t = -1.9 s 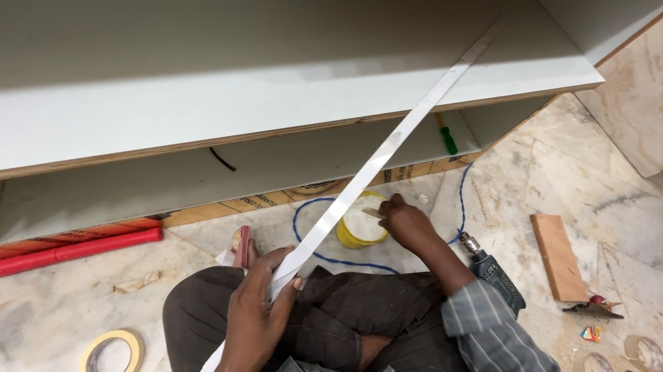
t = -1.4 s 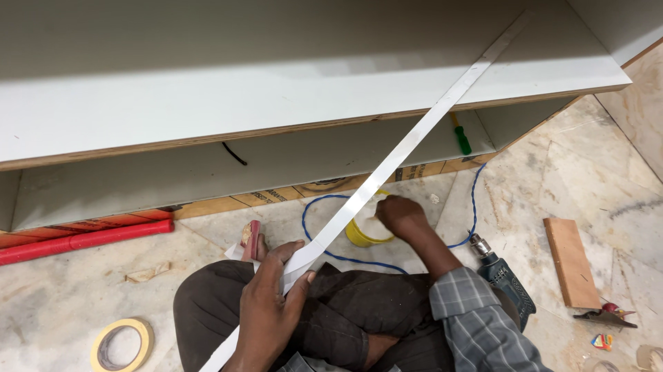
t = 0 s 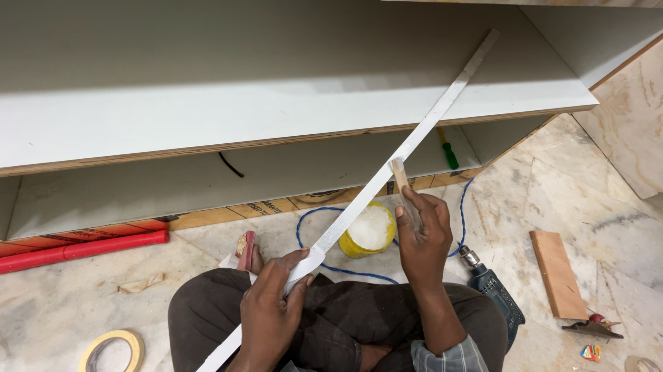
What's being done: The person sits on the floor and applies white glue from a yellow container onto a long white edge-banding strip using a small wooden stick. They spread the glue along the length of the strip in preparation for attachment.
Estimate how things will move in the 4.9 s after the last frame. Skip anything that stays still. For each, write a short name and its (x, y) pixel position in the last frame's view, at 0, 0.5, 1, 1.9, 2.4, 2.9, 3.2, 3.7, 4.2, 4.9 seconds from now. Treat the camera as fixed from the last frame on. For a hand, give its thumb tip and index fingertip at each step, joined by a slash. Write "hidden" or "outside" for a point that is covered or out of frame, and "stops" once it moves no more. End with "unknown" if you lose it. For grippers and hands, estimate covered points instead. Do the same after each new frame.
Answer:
long white edge-banding strip: (365, 196) (362, 196) (364, 197) (361, 198) (360, 199) (359, 196) (355, 201) (352, 206) (351, 208) (356, 202)
small wooden glue stick: (404, 187) (379, 217) (402, 183) (408, 170) (408, 174) (379, 216) (404, 187) (374, 203) (376, 210) (360, 213)
right hand: (398, 208)/(405, 189) (383, 242)/(383, 220) (413, 202)/(410, 185) (410, 191)/(411, 173) (411, 194)/(412, 175) (377, 237)/(381, 217) (408, 210)/(410, 191) (376, 224)/(379, 204) (381, 231)/(381, 211) (377, 234)/(367, 218)

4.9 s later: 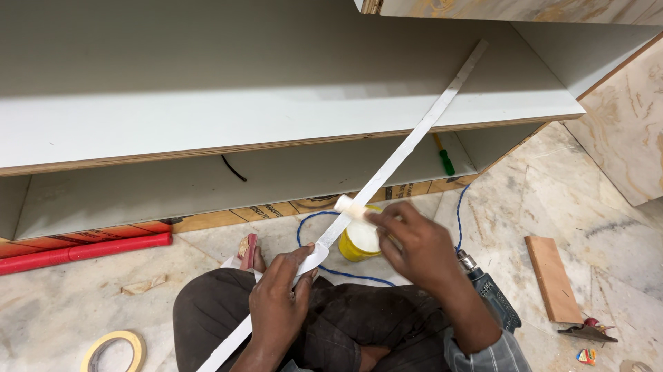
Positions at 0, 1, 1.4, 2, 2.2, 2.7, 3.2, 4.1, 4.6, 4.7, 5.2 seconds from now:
small wooden glue stick: (363, 213) (400, 205) (367, 222) (395, 189) (423, 181) (433, 175) (421, 160) (416, 179) (364, 211) (361, 212) (355, 239)
right hand: (378, 233)/(369, 218) (404, 228)/(406, 209) (382, 243)/(375, 226) (396, 208)/(400, 190) (423, 199)/(422, 184) (437, 193)/(434, 182) (405, 165)/(410, 161) (407, 195)/(412, 190) (366, 231)/(371, 213) (361, 234)/(370, 215) (363, 262)/(365, 244)

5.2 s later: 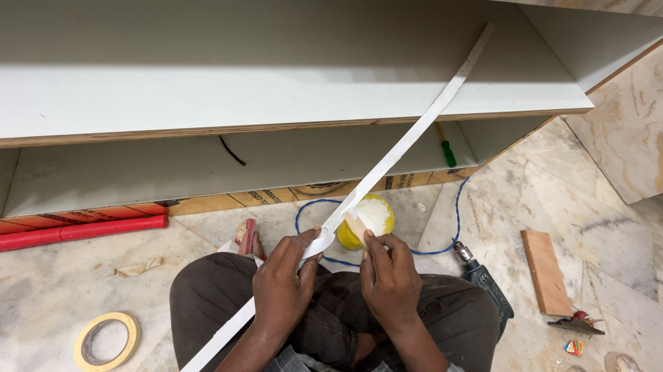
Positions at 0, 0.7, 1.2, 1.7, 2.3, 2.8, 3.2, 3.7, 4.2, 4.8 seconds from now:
small wooden glue stick: (359, 229) (384, 205) (387, 203) (395, 199) (397, 190) (365, 216) (384, 206) (363, 207) (357, 219) (383, 199)
left hand: (319, 258)/(315, 231) (319, 258)/(316, 231) (320, 257)/(315, 231) (319, 257)/(315, 231) (319, 256)/(314, 231) (317, 253)/(306, 240) stops
right hand: (367, 253)/(370, 234) (397, 227)/(393, 207) (398, 221)/(395, 203) (399, 217)/(398, 198) (406, 214)/(406, 196) (371, 238)/(371, 219) (392, 232)/(390, 215) (373, 232)/(371, 212) (371, 241)/(365, 222) (370, 210)/(364, 205)

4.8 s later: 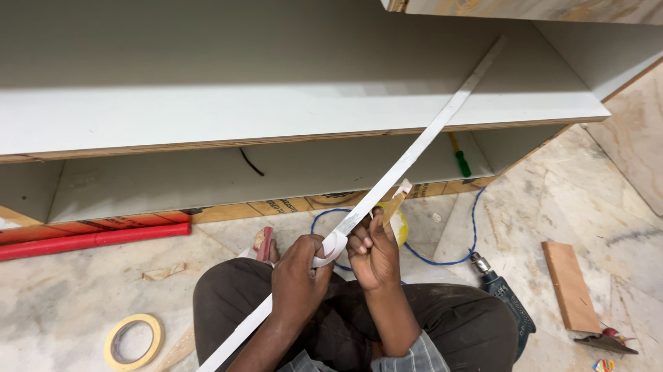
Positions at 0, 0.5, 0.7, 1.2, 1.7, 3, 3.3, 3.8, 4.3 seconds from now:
long white edge-banding strip: (370, 200) (359, 205) (337, 216) (325, 225) (339, 208) (352, 200) (350, 198) (328, 215) (327, 219)
small wooden glue stick: (393, 205) (394, 188) (399, 178) (401, 178) (384, 185) (385, 223) (375, 234) (400, 228) (356, 226)
left hand: (333, 256)/(318, 249) (303, 262)/(301, 260) (160, 278)/(159, 276) (57, 348)/(13, 345) (254, 304)/(246, 279) (244, 302)/(231, 287) (246, 298)/(235, 282) stops
right hand: (380, 215)/(374, 211) (383, 196)/(365, 192) (389, 182)/(376, 177) (392, 178)/(378, 173) (373, 187)/(361, 182) (392, 221)/(388, 221) (381, 229)/(383, 229) (417, 241)/(409, 236) (351, 248)/(361, 232)

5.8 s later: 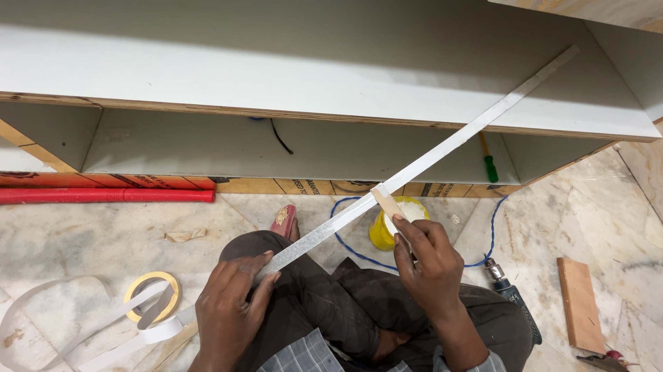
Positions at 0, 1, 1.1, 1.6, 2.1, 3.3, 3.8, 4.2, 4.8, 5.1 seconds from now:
small wooden glue stick: (391, 209) (400, 205) (407, 198) (412, 198) (389, 219) (391, 215) (388, 206) (364, 230) (358, 231) (356, 230)
right hand: (400, 238)/(399, 216) (403, 230)/(406, 212) (408, 224)/(412, 205) (409, 218)/(415, 197) (388, 243)/(394, 222) (396, 239)/(399, 219) (393, 230)/(394, 211) (360, 249)/(368, 230) (356, 255)/(360, 233) (351, 256)/(360, 235)

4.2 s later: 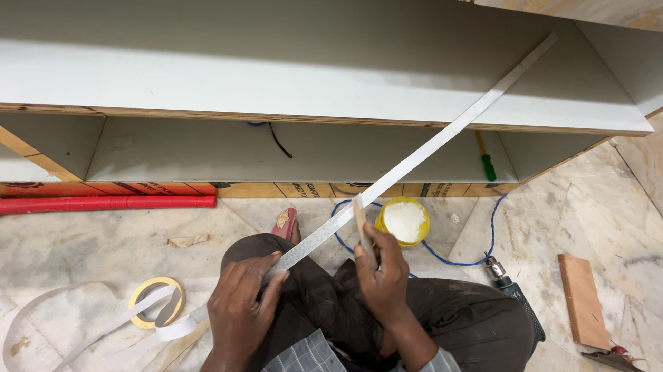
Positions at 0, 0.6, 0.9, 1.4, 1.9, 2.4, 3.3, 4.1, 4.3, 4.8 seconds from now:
long white edge-banding strip: (358, 204) (356, 206) (356, 209) (354, 209) (354, 208) (357, 208) (351, 207) (355, 198) (367, 174) (352, 147)
small wooden glue stick: (363, 227) (356, 228) (354, 228) (361, 238) (347, 243) (383, 222) (331, 248) (426, 230) (458, 230) (424, 213)
left hand: (283, 272)/(274, 258) (284, 272)/(276, 257) (286, 272)/(277, 256) (288, 272)/(278, 255) (289, 272)/(280, 253) (287, 271)/(279, 254) (286, 271)/(276, 253) (283, 268)/(272, 249) (277, 255)/(265, 236) (283, 217)/(270, 200)
right hand: (359, 247)/(366, 227) (355, 252)/(359, 231) (350, 254)/(359, 233) (355, 259)/(362, 239) (342, 265)/(351, 245) (379, 243)/(387, 227) (338, 274)/(340, 252) (433, 254)/(425, 238) (463, 252)/(451, 237) (428, 239)/(418, 224)

